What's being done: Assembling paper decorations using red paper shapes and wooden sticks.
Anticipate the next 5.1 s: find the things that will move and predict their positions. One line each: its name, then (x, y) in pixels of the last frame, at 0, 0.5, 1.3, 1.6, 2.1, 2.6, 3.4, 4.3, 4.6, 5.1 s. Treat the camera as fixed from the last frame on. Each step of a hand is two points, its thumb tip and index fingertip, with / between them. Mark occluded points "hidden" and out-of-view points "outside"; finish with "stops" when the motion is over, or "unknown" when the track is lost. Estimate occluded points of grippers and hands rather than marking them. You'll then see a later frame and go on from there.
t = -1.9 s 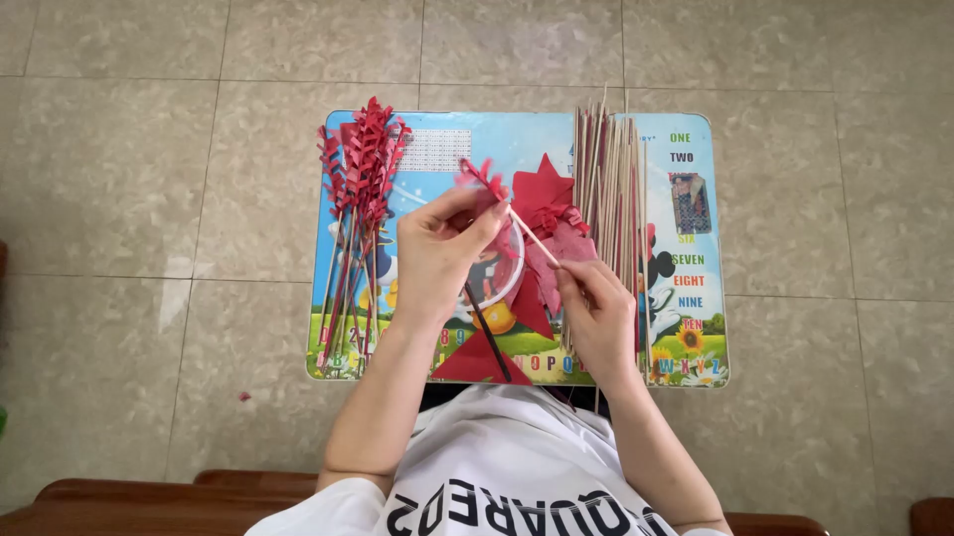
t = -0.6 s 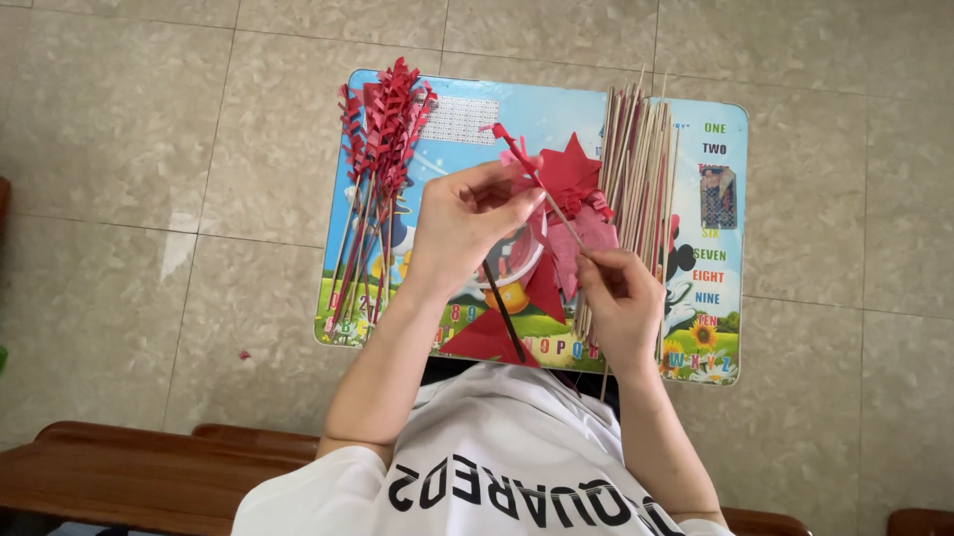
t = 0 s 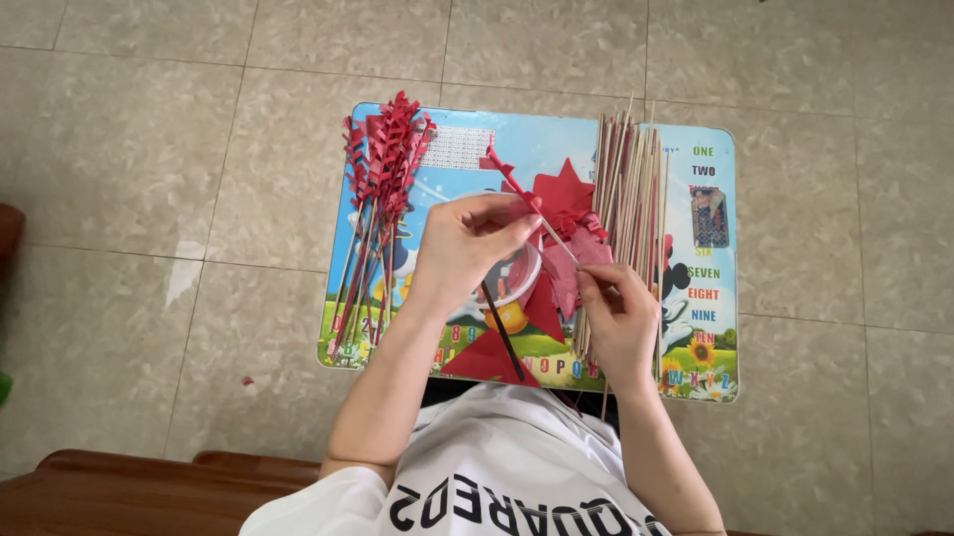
left hand: (531, 224)/(534, 212) (532, 226)/(534, 220) (532, 225)/(536, 217) (534, 234)/(532, 228) (535, 234)/(540, 224) (539, 238)/(541, 230) (543, 244)/(547, 230) (544, 238)/(547, 231) (545, 244)/(546, 237) (557, 249)/(558, 243)

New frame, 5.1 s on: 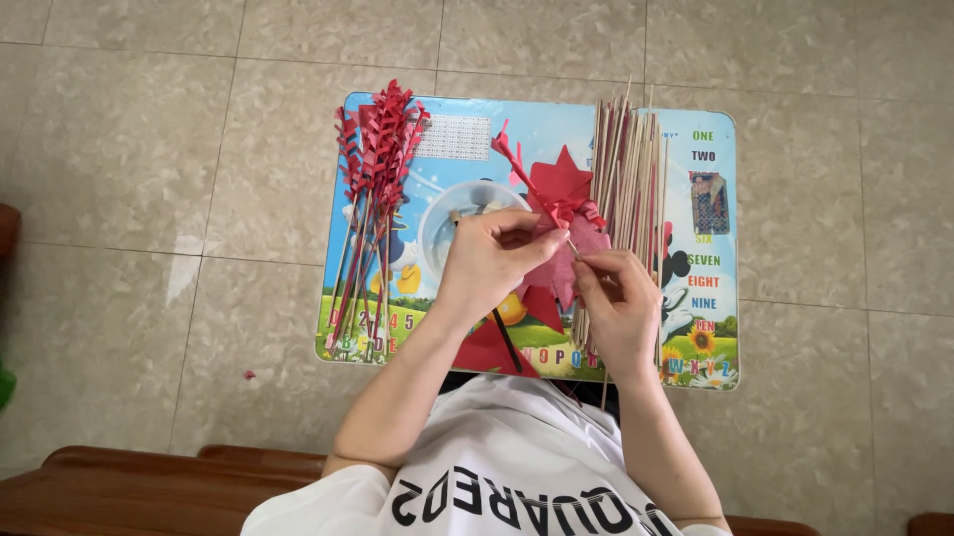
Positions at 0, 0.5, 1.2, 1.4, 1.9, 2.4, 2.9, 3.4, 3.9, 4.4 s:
wooden stick wrapped with red fringed paper: (560, 228) (562, 227) (560, 226) (561, 229) (559, 228) (555, 227) (554, 220) (540, 218) (536, 213) (537, 210)
left hand: (557, 240)/(558, 233) (556, 237)/(559, 227) (557, 240)/(559, 233) (560, 243)/(561, 239) (554, 236)/(560, 227) (559, 239)/(562, 213) (547, 229)/(548, 215) (536, 225)/(545, 222) (535, 229)/(540, 218) (543, 232)/(544, 227)
right hand: (578, 268)/(584, 262) (589, 264)/(588, 255) (582, 266)/(591, 256) (582, 265)/(594, 260) (586, 264)/(589, 252) (584, 264)/(590, 251) (585, 255)/(590, 246) (576, 253)/(582, 243) stops

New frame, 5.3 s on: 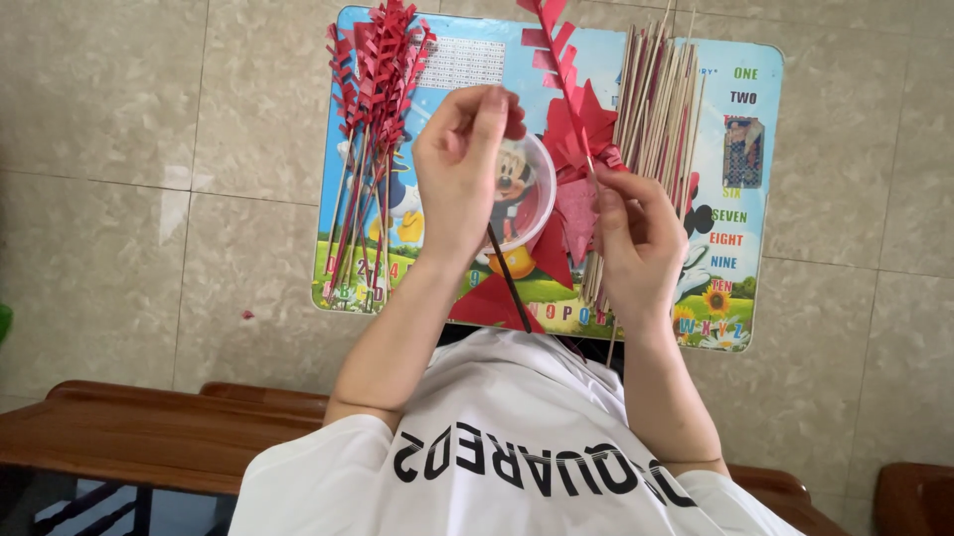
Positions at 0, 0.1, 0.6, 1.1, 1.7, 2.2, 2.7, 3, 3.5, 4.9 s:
wooden stick wrapped with red fringed paper: (584, 146) (582, 146) (565, 142) (567, 146) (570, 144) (587, 151) (581, 149) (579, 148) (579, 151) (545, 134)
left hand: (500, 101)/(515, 98) (510, 99)/(519, 86) (547, 122)/(551, 103) (554, 134)/(562, 120) (561, 143)/(567, 121) (573, 157)/(576, 128) (568, 154)/(579, 137) (570, 161)/(580, 137) (584, 169)/(583, 163) (555, 152)/(558, 146)
right hand: (607, 193)/(603, 178) (605, 195)/(600, 178) (593, 204)/(597, 193) (583, 216)/(589, 209) (584, 207)/(592, 199) (592, 205)/(597, 197) (595, 208)/(589, 205) (592, 208)/(593, 202) (588, 210)/(599, 203) (591, 217)/(575, 211)

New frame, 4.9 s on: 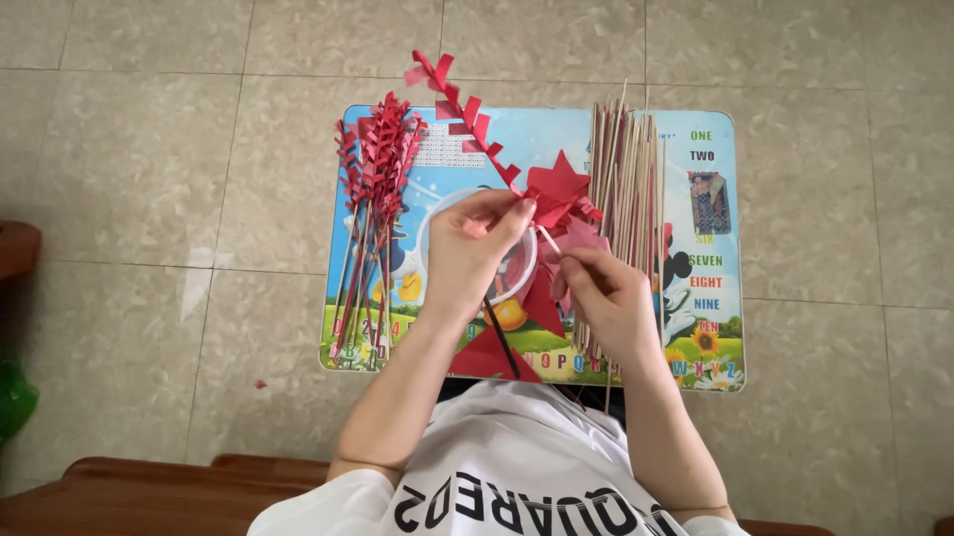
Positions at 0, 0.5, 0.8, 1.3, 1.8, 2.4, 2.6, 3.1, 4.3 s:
wooden stick wrapped with red fringed paper: (517, 195) (512, 195) (515, 194) (520, 192) (522, 183) (507, 185) (455, 164) (368, 172) (446, 179)
left hand: (526, 209)/(528, 204) (530, 214)/(531, 208) (532, 212)/(534, 211) (528, 212)/(531, 198) (534, 214)/(536, 193) (519, 208)/(523, 198) (470, 178)/(474, 171) (376, 176)/(370, 177) (449, 182)/(452, 180)
right hand: (568, 265)/(554, 261) (564, 262)/(559, 250) (561, 263)/(561, 250) (551, 271)/(552, 266) (553, 259)/(559, 259) (568, 248)/(561, 237) (581, 247)/(580, 234) (475, 280)/(485, 235) (511, 251)/(497, 233)

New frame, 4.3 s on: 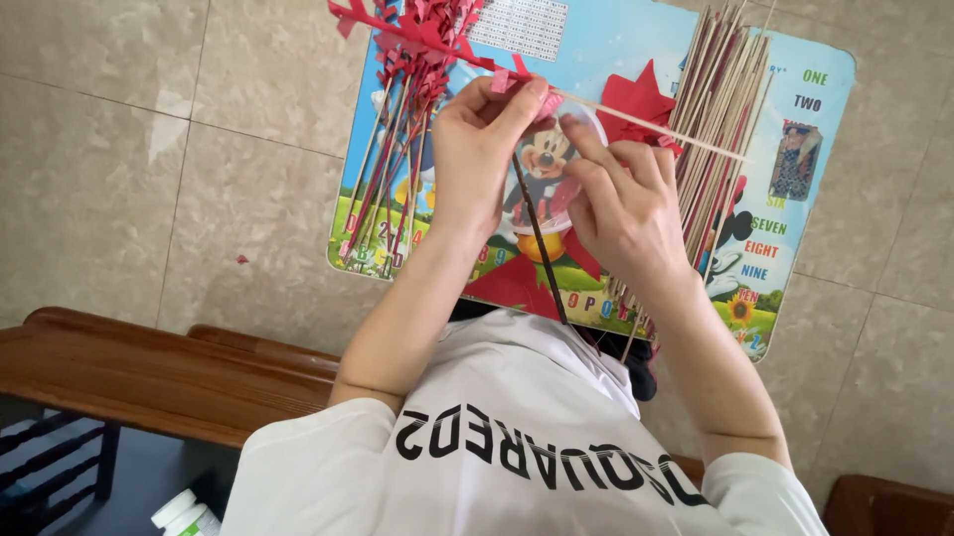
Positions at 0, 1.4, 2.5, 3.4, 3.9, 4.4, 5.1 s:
wooden stick wrapped with red fringed paper: (529, 83) (581, 116) (619, 105) (623, 99) (627, 97) (640, 102) (707, 118)
left hand: (533, 88)/(534, 86) (572, 127)/(556, 76) (619, 139)/(623, 127) (624, 145)/(623, 116) (625, 145)/(626, 123) (628, 169)/(630, 136) (643, 181)/(658, 158)
right hand: (580, 190)/(576, 166) (605, 159)/(627, 130) (632, 154)/(656, 121) (627, 174)/(635, 142) (657, 166)/(647, 148) (642, 159)/(665, 145) (670, 157)/(709, 149)

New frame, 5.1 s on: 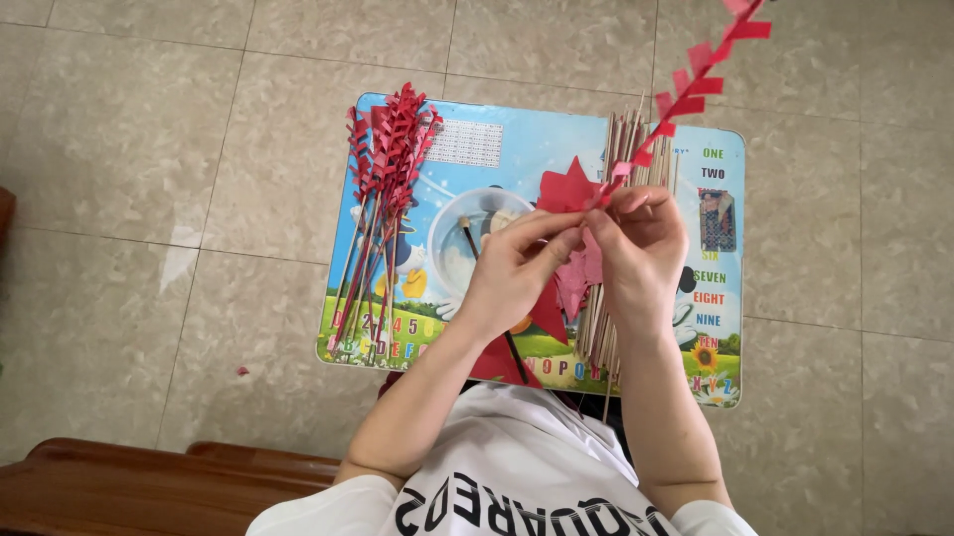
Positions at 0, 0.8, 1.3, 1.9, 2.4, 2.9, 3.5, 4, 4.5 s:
wooden stick wrapped with red fringed paper: (619, 182) (611, 186) (306, 160) (395, 172) (395, 172) hidden hidden hidden hidden
red paper star with pink back: (580, 270) (580, 270) (580, 270) (580, 270) (580, 270) (589, 242) (599, 233) (603, 249) (591, 214)
left hand: (574, 238)/(585, 218) (581, 248)/(592, 236) (312, 181)/(325, 163) (368, 195)/(363, 191) (402, 214)/(408, 211) (421, 249)/(428, 243) (430, 257)/(437, 251) (582, 266)/(582, 247) (558, 239)/(555, 230)
right hand: (595, 216)/(623, 206) (609, 207)/(632, 200) (734, 211)/(742, 212) (684, 256)/(697, 243) (611, 262)/(623, 252) (558, 307)/(565, 286) (600, 274)/(598, 253) (623, 285)/(637, 250) (660, 245)/(669, 245)

